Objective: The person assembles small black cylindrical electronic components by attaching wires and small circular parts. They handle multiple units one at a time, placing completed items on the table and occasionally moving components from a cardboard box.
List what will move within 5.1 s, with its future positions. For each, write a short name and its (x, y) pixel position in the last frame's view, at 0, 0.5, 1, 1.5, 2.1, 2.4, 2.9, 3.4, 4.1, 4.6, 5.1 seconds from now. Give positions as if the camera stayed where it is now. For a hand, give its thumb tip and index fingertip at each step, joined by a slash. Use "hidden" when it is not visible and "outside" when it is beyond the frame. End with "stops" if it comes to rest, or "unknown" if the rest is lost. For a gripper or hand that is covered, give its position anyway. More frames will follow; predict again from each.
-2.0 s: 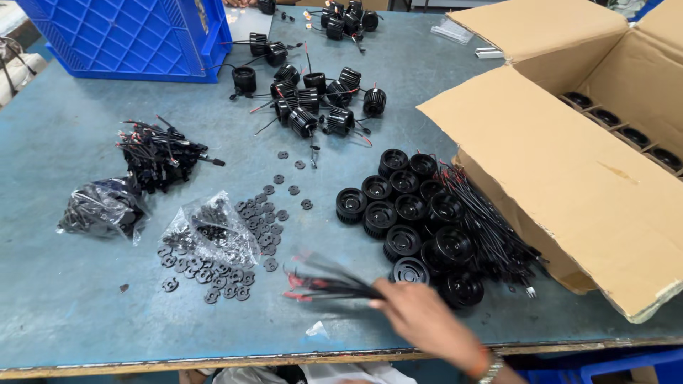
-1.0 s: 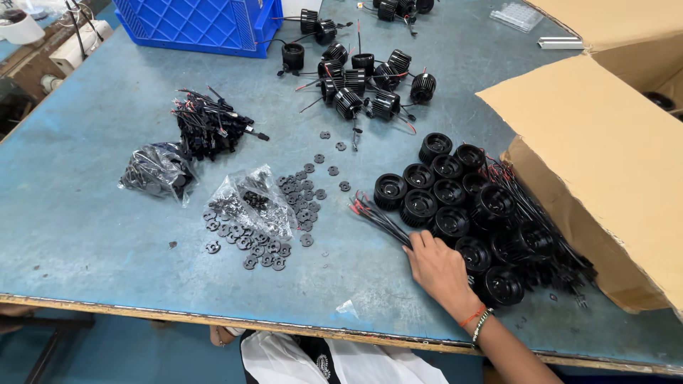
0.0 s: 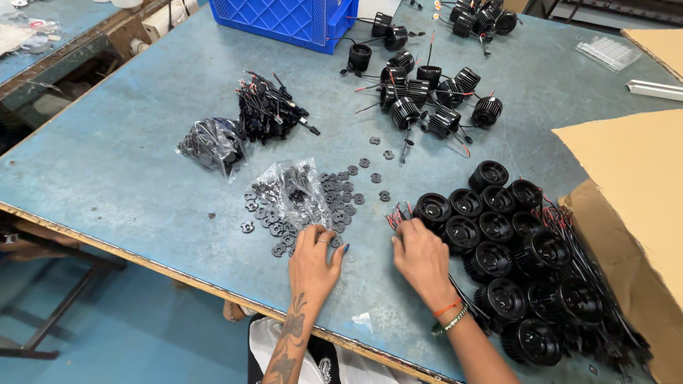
black cable with red lead and connector: hidden (412, 235) (391, 247) (390, 248) (390, 250) (390, 251) (393, 253) (398, 248) (394, 251) stops
left hand: (342, 248)/(333, 237) (346, 233)/(346, 232) (360, 242)/(364, 231) (356, 237)/(359, 231) (361, 244)/(362, 237) (354, 237)/(360, 238) (357, 239)/(358, 239) (361, 243)/(359, 233) (364, 246)/(362, 234) (362, 243)/(360, 237) (368, 246)/(363, 242)
right hand: (395, 241)/(403, 237) (403, 228)/(408, 222) (377, 236)/(373, 224) (371, 242)/(370, 235) (374, 244)/(371, 256) (371, 243)/(369, 251) (370, 240)/(370, 233) (381, 235)/(383, 231) (378, 242)/(380, 236) (378, 243)/(382, 240) (373, 246)/(377, 241)

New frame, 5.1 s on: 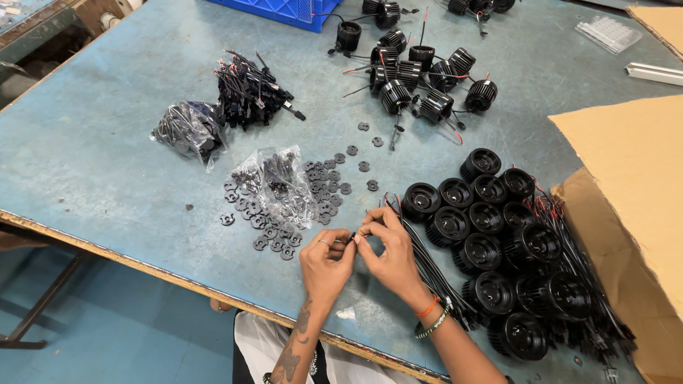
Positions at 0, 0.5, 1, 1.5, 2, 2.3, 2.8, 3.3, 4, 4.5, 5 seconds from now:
black cable with red lead and connector: (377, 246) (379, 245) (384, 245) (382, 245) (383, 245) (383, 245) (384, 246) (374, 250) (373, 253) (385, 267) (390, 269)
left hand: (353, 240)/(348, 236) (354, 242)/(341, 221) (349, 237)/(330, 219) (352, 242)/(338, 223) (342, 235)/(345, 231) (341, 234)/(346, 232) (340, 233)/(344, 231) (337, 231)/(342, 232) (342, 233)/(343, 238) (339, 232)/(341, 238) (330, 230)/(332, 234)
right hand: (358, 240)/(362, 235) (359, 237)/(363, 229) (361, 236)/(358, 224) (361, 237)/(358, 224) (359, 240)/(353, 236) (360, 244)/(355, 242) (360, 245)/(354, 240) (351, 252)/(351, 232) (349, 253)/(352, 241) (358, 250)/(350, 249) (362, 250)/(364, 243)

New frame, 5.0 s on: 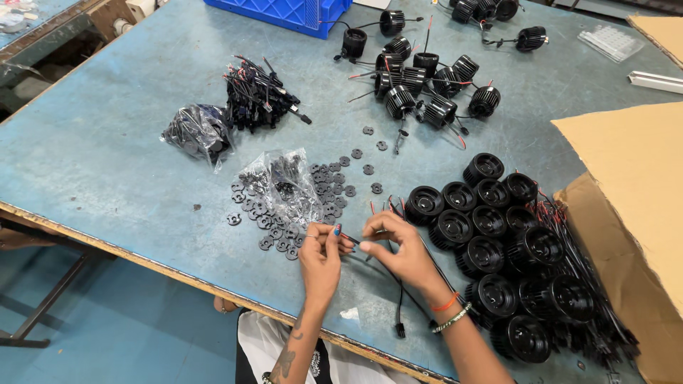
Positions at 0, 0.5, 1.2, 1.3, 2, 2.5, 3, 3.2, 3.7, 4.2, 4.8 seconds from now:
black cable with red lead and connector: (394, 270) (394, 267) (371, 277) (354, 267) (388, 252) stops
left hand: (335, 231)/(336, 235) (327, 228)/(329, 230) (314, 226)/(315, 228) (293, 226)/(295, 227) (294, 214)/(294, 201) (292, 189)/(279, 160) (299, 226)/(300, 196) (305, 187)/(278, 163) (294, 229)/(308, 200) (305, 213)/(282, 185) (309, 208)/(285, 182)
right hand: (367, 250)/(368, 243) (365, 254)/(370, 248) (356, 275)/(357, 265) (360, 284)/(365, 275) (363, 236)/(357, 233) stops

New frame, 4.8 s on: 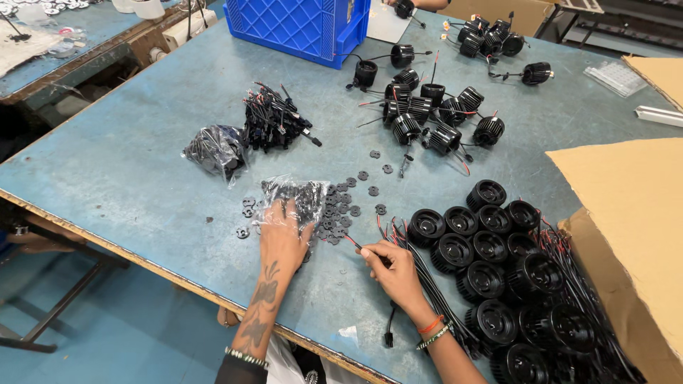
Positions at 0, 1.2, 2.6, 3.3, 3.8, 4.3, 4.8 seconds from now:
clear plastic bag of small black grommets: (291, 206) (274, 184) (275, 171) (261, 168) (258, 165) (248, 172) (260, 161)
left hand: (313, 224)/(290, 198) (291, 179)/(287, 172) (282, 171)/(281, 155) (270, 176)/(273, 175) (272, 170)/(263, 169) (270, 165)/(265, 168) (271, 149)/(264, 159)

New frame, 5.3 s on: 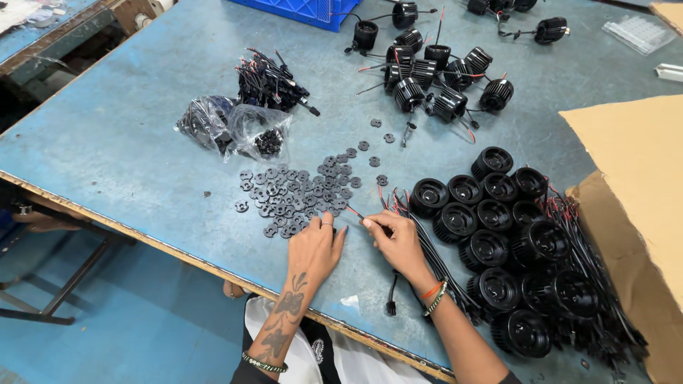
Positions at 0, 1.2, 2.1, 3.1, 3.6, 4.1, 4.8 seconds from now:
black cable with red lead and connector: (390, 239) (394, 239) (387, 246) (373, 252) (383, 246) (390, 250) (396, 247)
small black grommet: hidden hidden (332, 243) (339, 246) (347, 238) (356, 240) (363, 239)
left hand: (346, 230)/(330, 224) (340, 270)/(338, 259) (325, 248)/(327, 238) (334, 253)/(336, 245) (338, 246)/(339, 237) (347, 244)/(348, 237) (355, 246)/(358, 240)
right hand: (366, 223)/(364, 222) (371, 221)/(365, 223) (356, 242)/(351, 238) (345, 245)/(341, 238) (357, 235)/(355, 229) (367, 241)/(366, 238) (374, 242)/(373, 235)

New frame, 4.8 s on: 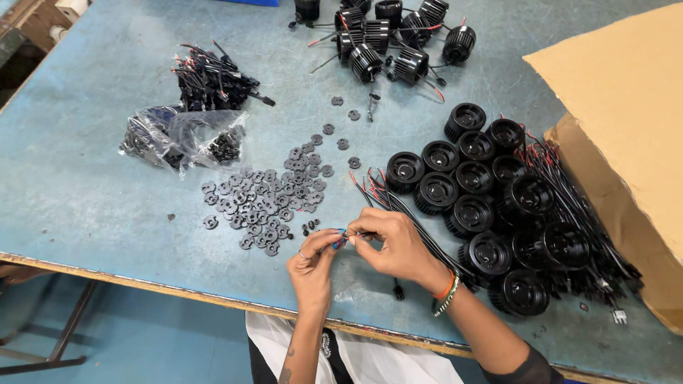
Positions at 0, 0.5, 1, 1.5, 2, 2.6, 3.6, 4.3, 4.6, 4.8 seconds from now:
black cable with red lead and connector: (378, 240) (380, 236) (372, 244) (357, 254) (356, 262) (350, 267) (354, 264) (334, 262) stops
black cable with red lead and connector: hidden hidden hidden hidden hidden hidden hidden hidden (377, 247) (368, 262)
left hand: (337, 245)/(338, 237) (338, 243)/(334, 230) (340, 245)/(340, 234) (331, 243)/(334, 241) (331, 241)/(329, 252) (306, 247)/(321, 258) (289, 254)/(293, 253) (289, 252)/(302, 253) (326, 251)/(324, 238) (319, 244)/(322, 240)
right hand: (354, 240)/(351, 233) (354, 236)/(349, 230) (351, 239)/(349, 231) (340, 248)/(339, 236) (339, 254)/(337, 241) (339, 261)/(338, 249) (379, 258)/(386, 252) (392, 232)/(400, 229) (380, 253)/(386, 248) (375, 274)/(380, 264)

